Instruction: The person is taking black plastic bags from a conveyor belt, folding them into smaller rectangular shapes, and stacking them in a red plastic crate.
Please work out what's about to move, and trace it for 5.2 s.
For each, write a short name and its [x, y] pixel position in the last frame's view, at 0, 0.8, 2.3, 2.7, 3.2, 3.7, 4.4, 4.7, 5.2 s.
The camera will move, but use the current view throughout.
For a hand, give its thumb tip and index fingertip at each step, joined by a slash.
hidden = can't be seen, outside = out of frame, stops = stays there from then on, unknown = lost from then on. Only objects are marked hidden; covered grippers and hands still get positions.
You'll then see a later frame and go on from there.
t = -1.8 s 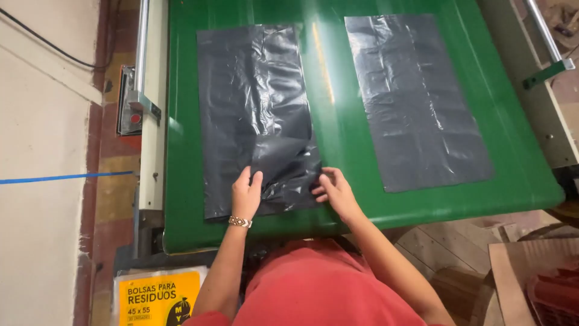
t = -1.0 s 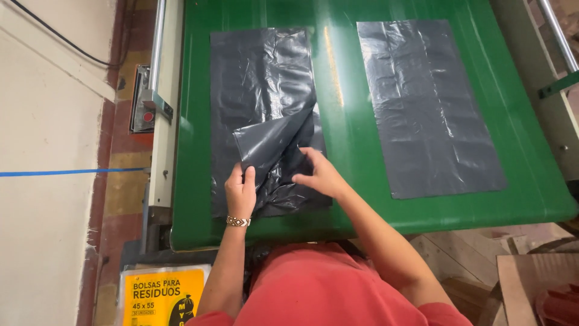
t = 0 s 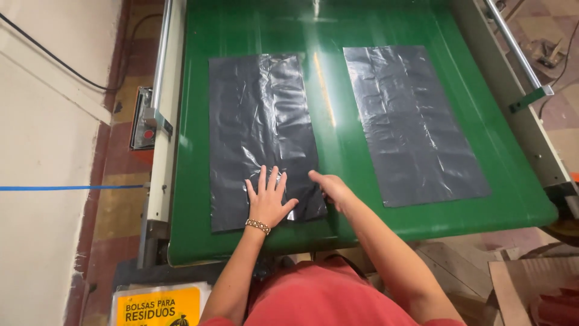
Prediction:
black plastic bag: [264, 140] [265, 140] [284, 138] [284, 146] [284, 139] [281, 159] [279, 156] [287, 155] [301, 165]
left hand: [297, 201]/[285, 176] [300, 209]/[285, 180] [245, 101]/[240, 99] [244, 100]/[234, 94] [261, 112]/[281, 118] [227, 141]/[227, 143] [267, 180]/[259, 150] [257, 187]/[257, 185] [281, 158]/[274, 162]
right hand: [309, 172]/[314, 181] [295, 162]/[307, 170] [337, 94]/[325, 114] [307, 105]/[314, 87] [307, 97]/[307, 90] [327, 157]/[318, 154] [305, 148]/[316, 121] [285, 194]/[271, 166] [313, 169]/[311, 167]

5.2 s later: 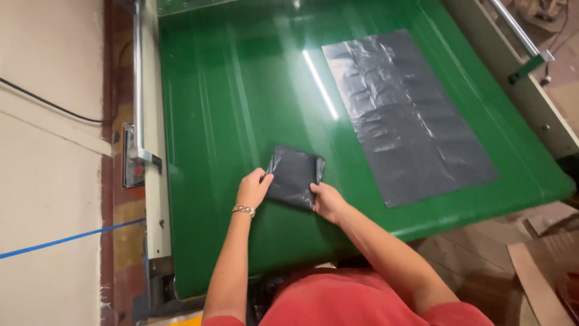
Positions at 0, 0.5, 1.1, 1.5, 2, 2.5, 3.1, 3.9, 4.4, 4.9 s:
black plastic bag: [295, 177] [267, 186] stops
black plastic bag: [404, 116] [391, 118] [390, 121] [402, 109] [413, 120] [380, 132] [377, 126] [389, 137] [410, 150] [420, 150]
left hand: [272, 175]/[266, 181] [308, 176]/[299, 168] [431, 142]/[418, 117] [475, 190]/[460, 146] [410, 189]/[407, 186] [344, 92]/[335, 91] [393, 109]/[393, 108] [376, 167]/[373, 148] [397, 150]/[405, 153] [415, 124]/[403, 125]
right hand: [306, 183]/[304, 181] [458, 164]/[477, 158] [457, 166]/[478, 167] [476, 148]/[488, 125] [526, 164]/[507, 150] [422, 84]/[428, 85] [408, 82]/[416, 79] [449, 141]/[443, 135] [415, 174]/[403, 166] [436, 154]/[424, 154]

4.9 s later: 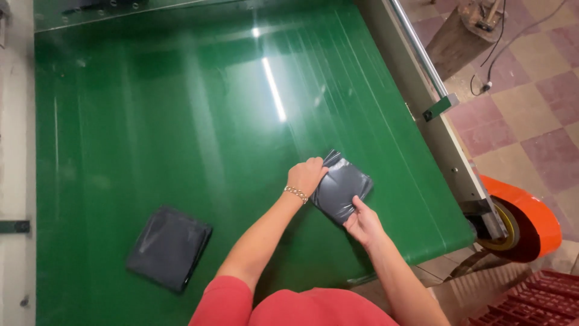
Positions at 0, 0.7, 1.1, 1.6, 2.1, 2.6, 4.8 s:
black plastic bag: [170, 248] [170, 248] [178, 253] [189, 260] [331, 323] outside hidden
black plastic bag: [341, 187] [226, 232] [177, 242] [187, 257] outside outside hidden
left hand: [328, 168]/[317, 169] [193, 231]/[185, 227] [165, 227]/[145, 223] [188, 241]/[177, 231] outside/[296, 309] outside outside
right hand: [353, 196]/[343, 195] [245, 240]/[251, 224] [189, 250]/[197, 238] [191, 263]/[205, 210] [345, 314]/[352, 303] outside outside

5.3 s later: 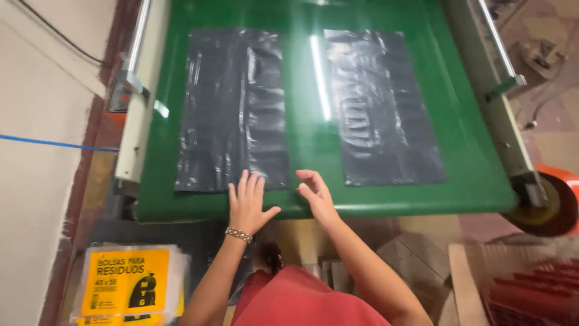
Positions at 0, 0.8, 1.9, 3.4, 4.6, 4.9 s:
black plastic bag: [234, 109] [229, 103] [255, 122] [252, 130] [258, 148] [260, 146]
left hand: [280, 211]/[264, 181] [239, 175]/[237, 165] [211, 89]/[203, 87] [260, 131]/[252, 111] [232, 140]/[236, 147] [242, 133]/[234, 138]
right hand: [302, 185]/[301, 174] [265, 166]/[265, 163] [285, 80]/[289, 79] [246, 130]/[247, 106] [270, 158]/[266, 156] [276, 152]/[276, 152]

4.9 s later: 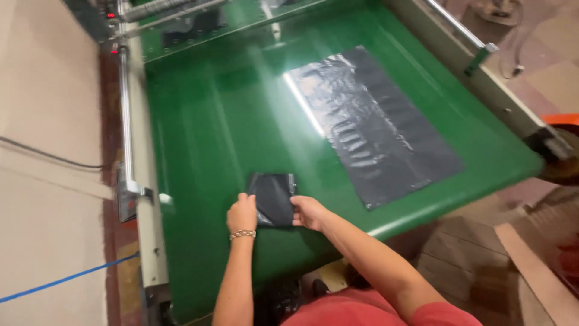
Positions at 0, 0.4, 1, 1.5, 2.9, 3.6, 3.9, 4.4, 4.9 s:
black plastic bag: [371, 126] [365, 125] [367, 122] [356, 144] [352, 155] [359, 147] [366, 167] [376, 154] [369, 158]
left hand: [252, 196]/[246, 202] [314, 192]/[304, 180] [379, 194]/[378, 188] [332, 133]/[327, 130] [296, 144]/[309, 147] [357, 167]/[355, 165] [372, 147]/[370, 156] [366, 132]/[353, 135] [343, 161]/[335, 156]
right hand: [290, 200]/[290, 199] [433, 162]/[456, 155] [456, 136]/[458, 121] [415, 118]/[409, 107] [407, 124]/[401, 119] [371, 165]/[361, 152] [387, 178]/[372, 167] [395, 151]/[391, 147] [369, 162]/[370, 152]

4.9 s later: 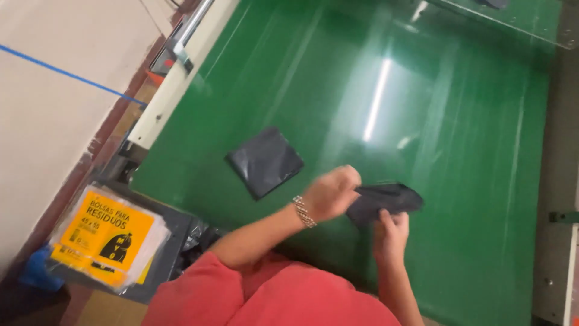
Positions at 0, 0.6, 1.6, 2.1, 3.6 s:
black plastic bag: [265, 162] hidden [315, 242] outside outside
black plastic bag: [384, 203] [272, 158] [319, 247] outside outside
left hand: [358, 192]/[356, 182] [261, 141]/[250, 137] [329, 238]/[342, 198] outside outside
right hand: [380, 210]/[389, 203] [280, 172]/[288, 164] [335, 271]/[345, 258] outside outside

